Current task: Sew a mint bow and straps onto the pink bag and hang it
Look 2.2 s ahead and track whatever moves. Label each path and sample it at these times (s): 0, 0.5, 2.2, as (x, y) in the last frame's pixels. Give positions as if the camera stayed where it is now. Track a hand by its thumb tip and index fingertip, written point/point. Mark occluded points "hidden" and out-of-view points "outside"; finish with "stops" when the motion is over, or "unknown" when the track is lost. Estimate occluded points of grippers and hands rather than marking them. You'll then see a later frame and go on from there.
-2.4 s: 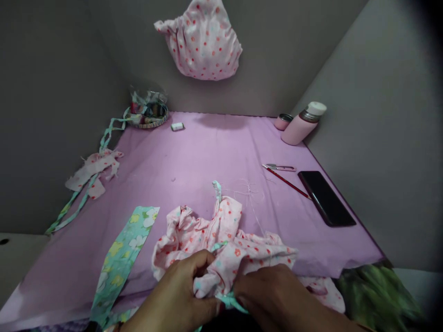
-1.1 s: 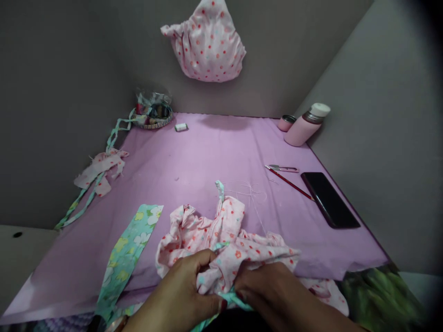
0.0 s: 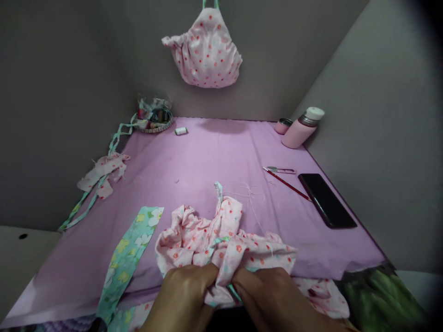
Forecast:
pink polka-dot fabric bag with mint bow: (223, 254) (223, 254) (207, 251)
left hand: (206, 299)/(215, 306) (208, 285)/(215, 282) (212, 298)/(219, 299)
right hand: (243, 291)/(232, 296) (242, 282)/(241, 297) (219, 277)/(216, 278)

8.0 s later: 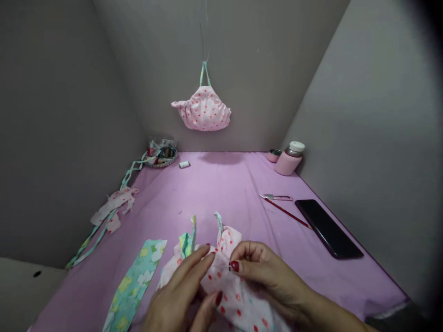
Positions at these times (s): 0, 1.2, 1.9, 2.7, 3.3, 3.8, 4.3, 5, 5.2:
pink polka-dot fabric bag with mint bow: (223, 281) (224, 293) (224, 292) (221, 292) (217, 290) (216, 296) (215, 298) (211, 286) (212, 287)
sewing needle with white thread: (229, 266) (221, 270) (221, 271) (219, 269) (216, 273) (214, 272) (220, 271) (230, 268) (232, 264)
right hand: (229, 267)/(234, 266) (220, 274)/(222, 278) (221, 268)/(226, 279) (219, 270)/(224, 280) (220, 274)/(218, 281) (221, 275)/(213, 281) (218, 278)/(213, 270) (236, 268)/(230, 278) (239, 265)/(233, 275)

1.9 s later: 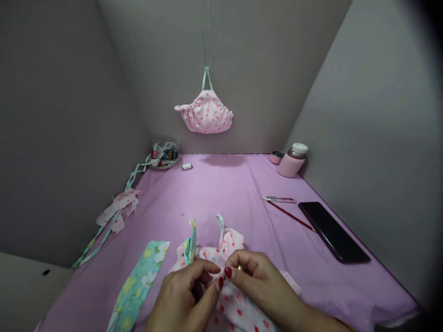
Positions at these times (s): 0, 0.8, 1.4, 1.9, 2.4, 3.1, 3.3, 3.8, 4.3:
pink polka-dot fabric bag with mint bow: (227, 293) (224, 293) (220, 291) (218, 297) (218, 299) (214, 287) (214, 288) (218, 294) (227, 284)
sewing needle with white thread: (224, 272) (221, 271) (219, 275) (217, 273) (223, 272) (232, 270) (235, 265) (243, 273) (269, 259)
left hand: (218, 280)/(221, 284) (215, 274)/(220, 281) (214, 269)/(213, 281) (217, 272)/(214, 288) (217, 271)/(215, 287) (184, 253)/(185, 248) (187, 264)/(187, 260) (202, 284)/(208, 256) (188, 257)/(183, 239)
right hand: (223, 269)/(228, 280) (221, 271)/(227, 281) (222, 276)/(220, 282) (223, 276)/(216, 283) (221, 279)/(215, 271) (239, 270)/(233, 280) (241, 266)/(235, 277) (250, 269)/(245, 282) (272, 259)/(272, 270)

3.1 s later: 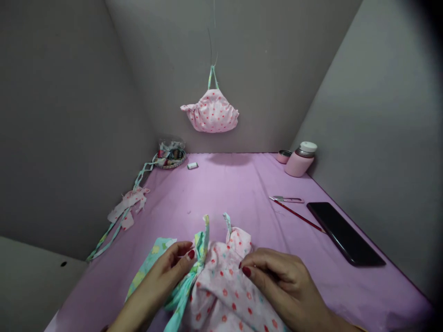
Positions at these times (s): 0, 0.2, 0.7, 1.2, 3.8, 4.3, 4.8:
pink polka-dot fabric bag with mint bow: (221, 284) (222, 285) (226, 291) (234, 282) (232, 289) stops
sewing needle with white thread: (240, 267) (242, 263) (252, 271) (278, 258) hidden hidden hidden
left hand: (192, 249)/(193, 245) (195, 260)/(194, 257) (211, 280)/(216, 253) (196, 253)/(191, 236) (199, 270)/(192, 262) (200, 271)/(195, 261) (199, 284)/(191, 273)
right hand: (247, 268)/(241, 277) (249, 264)/(243, 274) (258, 267)/(254, 279) (281, 257)/(282, 268) unknown

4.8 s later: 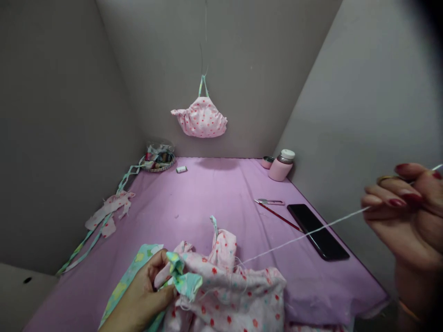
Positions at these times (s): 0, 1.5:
left hand: (185, 286)/(177, 276) (190, 295)/(179, 299)

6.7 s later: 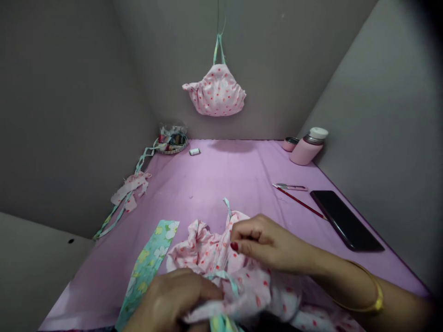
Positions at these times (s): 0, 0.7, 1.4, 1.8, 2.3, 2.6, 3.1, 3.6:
pink polka-dot fabric bag with mint bow: (225, 275) (228, 274) (220, 272) (219, 272) (217, 270) (218, 270) (218, 269) (221, 272)
sewing needle with white thread: (230, 245) (262, 199) (255, 217) stops
left hand: (213, 308)/(219, 304) (211, 292)/(216, 280) (210, 284)/(213, 277) (209, 285)/(216, 272) (213, 285)/(220, 266) (214, 286)/(223, 268) (217, 286)/(225, 272) (216, 283)/(221, 269)
right hand: (233, 246)/(243, 256) (262, 195)/(267, 202) (235, 259)/(230, 265) (227, 279)/(229, 292) (224, 294)/(224, 292) (225, 287)/(221, 287) (233, 279)/(227, 293) (238, 269)/(241, 283)

